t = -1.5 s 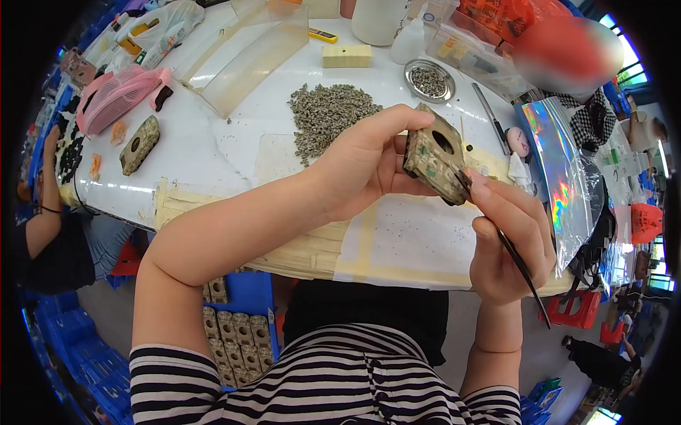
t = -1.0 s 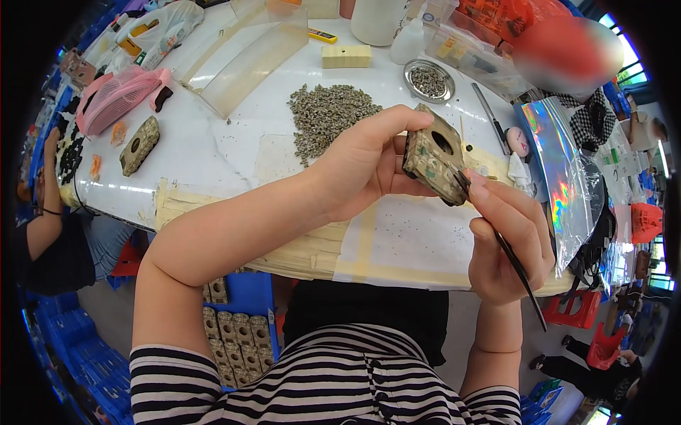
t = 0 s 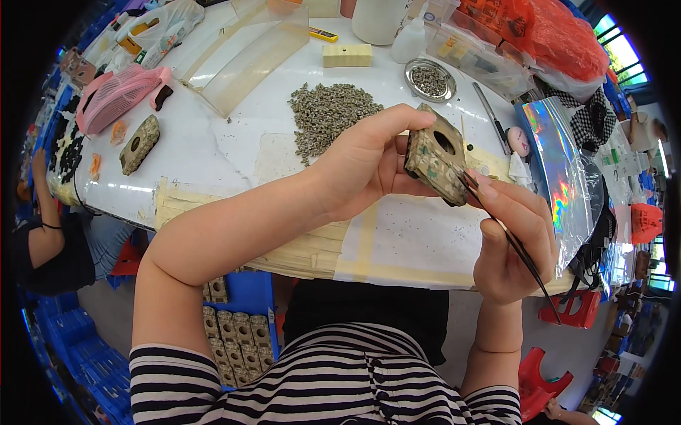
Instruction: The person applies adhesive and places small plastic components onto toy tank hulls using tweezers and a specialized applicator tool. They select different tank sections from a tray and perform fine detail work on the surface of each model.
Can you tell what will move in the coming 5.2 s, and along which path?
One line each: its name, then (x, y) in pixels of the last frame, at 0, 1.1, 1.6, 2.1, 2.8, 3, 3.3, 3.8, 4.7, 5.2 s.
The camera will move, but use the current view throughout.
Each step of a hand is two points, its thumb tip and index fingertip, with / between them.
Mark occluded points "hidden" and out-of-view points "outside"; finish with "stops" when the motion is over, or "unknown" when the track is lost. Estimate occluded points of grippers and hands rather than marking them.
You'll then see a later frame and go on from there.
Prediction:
black tweezers: (512, 241) (516, 232) hidden hidden (523, 232) (565, 228) (547, 229) (512, 207) (541, 212) (536, 215)
small wooden glue applicator stick: hidden hidden hidden hidden hidden (492, 177) (492, 177) (494, 171) (518, 178) (520, 173)
left hand: (427, 113)/(452, 132) (428, 113)/(453, 132) (428, 112)/(454, 131) (428, 113)/(453, 132) (428, 112)/(453, 130) (428, 111)/(454, 129) (421, 107)/(448, 127) (416, 108)/(441, 125) (421, 105)/(446, 125) (413, 108)/(441, 125)

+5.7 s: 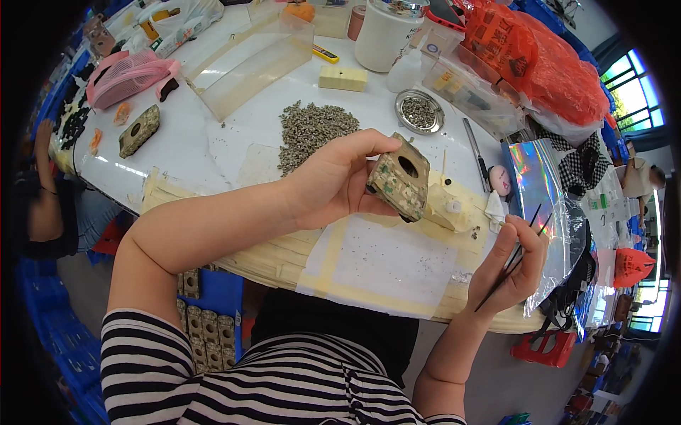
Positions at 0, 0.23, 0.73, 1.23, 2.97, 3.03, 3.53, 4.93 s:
camouflage toy tank hull: (399, 178) (398, 177) (401, 183) (401, 184) (384, 172) (383, 172) hidden (398, 183)
black tweezers: (514, 259) (518, 264) (494, 238) (489, 238) (449, 325) (449, 325) (447, 323) (510, 228)
small wooden glue applicator stick: (500, 218) (495, 218) (463, 201) (458, 201) (462, 211) (462, 211) (462, 211) hidden
right hand: (506, 222)/(510, 223) (504, 223)/(508, 223) (487, 197)/(473, 192) (476, 197)/(467, 194) (436, 298)/(449, 293) (436, 297)/(448, 292) (435, 296)/(446, 291) (479, 219)/(471, 208)

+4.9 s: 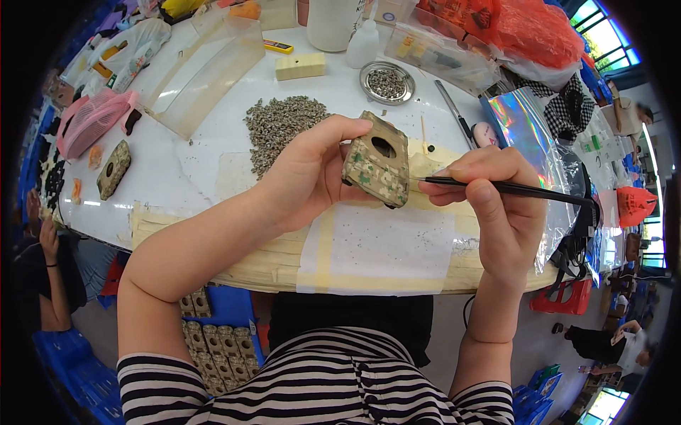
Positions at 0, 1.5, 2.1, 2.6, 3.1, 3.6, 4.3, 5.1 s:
black tweezers: (504, 188) (491, 185) (489, 185) (488, 183) (484, 173) stops
right hand: (468, 184)/(458, 173) (452, 181)/(444, 171) (453, 183)/(445, 169) (455, 177)/(447, 168) (459, 168)/(445, 169) (455, 170)/(443, 170) unknown

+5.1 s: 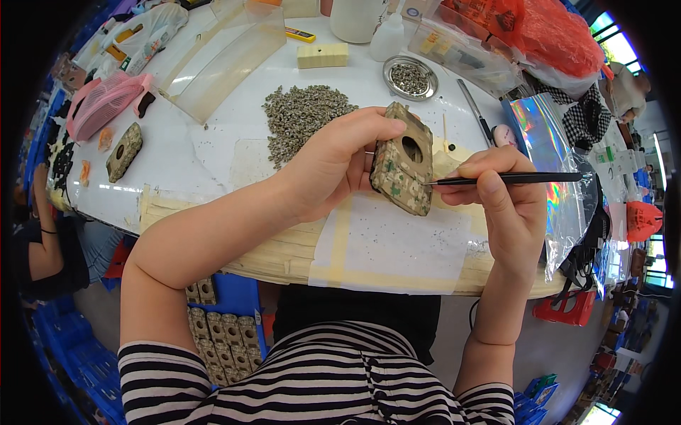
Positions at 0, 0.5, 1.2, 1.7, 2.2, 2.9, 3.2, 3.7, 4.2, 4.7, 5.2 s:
black tweezers: (505, 178) (506, 182) (507, 186) (507, 186) (506, 186) (506, 188) (506, 187) (506, 187) (513, 203) (509, 210) (497, 216)
right hand: (481, 172)/(467, 171) (481, 176)/(468, 171) (486, 179)/(467, 175) (488, 180)/(467, 174) (480, 179)/(469, 173) (486, 183)/(467, 175) (487, 180)/(466, 174) (477, 182)/(468, 175) (486, 195)/(478, 178) (466, 196)/(464, 180) (437, 199)/(450, 182)

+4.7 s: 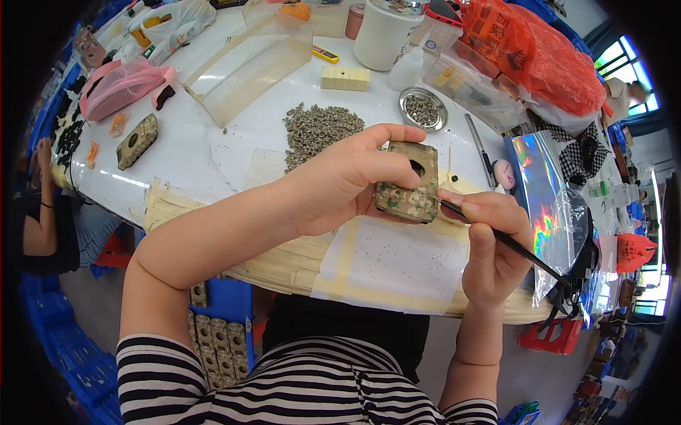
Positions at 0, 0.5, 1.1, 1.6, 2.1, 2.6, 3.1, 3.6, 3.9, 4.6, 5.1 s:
black tweezers: (504, 238) (494, 243) stops
left hand: (414, 171)/(427, 140) (415, 184)/(420, 139) (413, 184)/(419, 140) (415, 184)/(421, 140) stops
right hand: (468, 224)/(467, 210) (441, 225)/(454, 211) (438, 227)/(452, 209) (440, 227)/(455, 212) (439, 228)/(454, 210) (444, 230)/(458, 211) (439, 229)/(455, 211) (439, 230)/(454, 213) stops

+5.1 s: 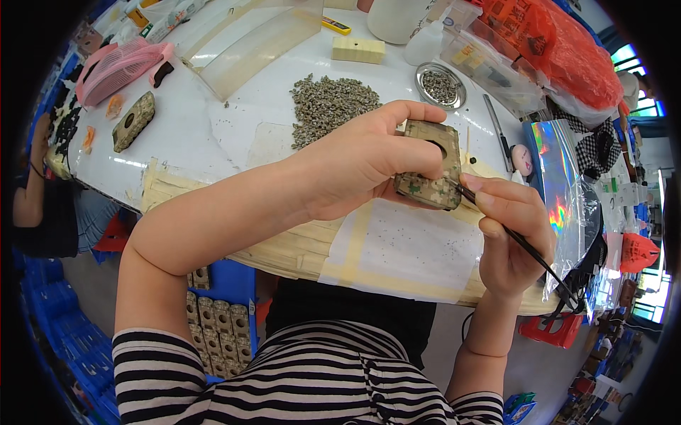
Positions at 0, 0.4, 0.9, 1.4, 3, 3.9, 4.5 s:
camouflage toy tank hull: (429, 165) (428, 165) (429, 166) (427, 165) (457, 190) (524, 188) (547, 190)
black tweezers: (515, 235) (516, 235) (524, 231) (516, 231) (508, 225) (560, 233) (563, 235)
left hand: (442, 168)/(446, 124) (441, 167)/(446, 123) (439, 171)/(445, 124) (436, 170)/(441, 121) (468, 102)/(462, 97) unknown
right hand: (462, 222)/(480, 198) (464, 222)/(481, 199) (478, 220)/(488, 200) (466, 218)/(481, 196) (424, 257)/(504, 193) (471, 272)/(559, 200) (544, 278)/(579, 193)

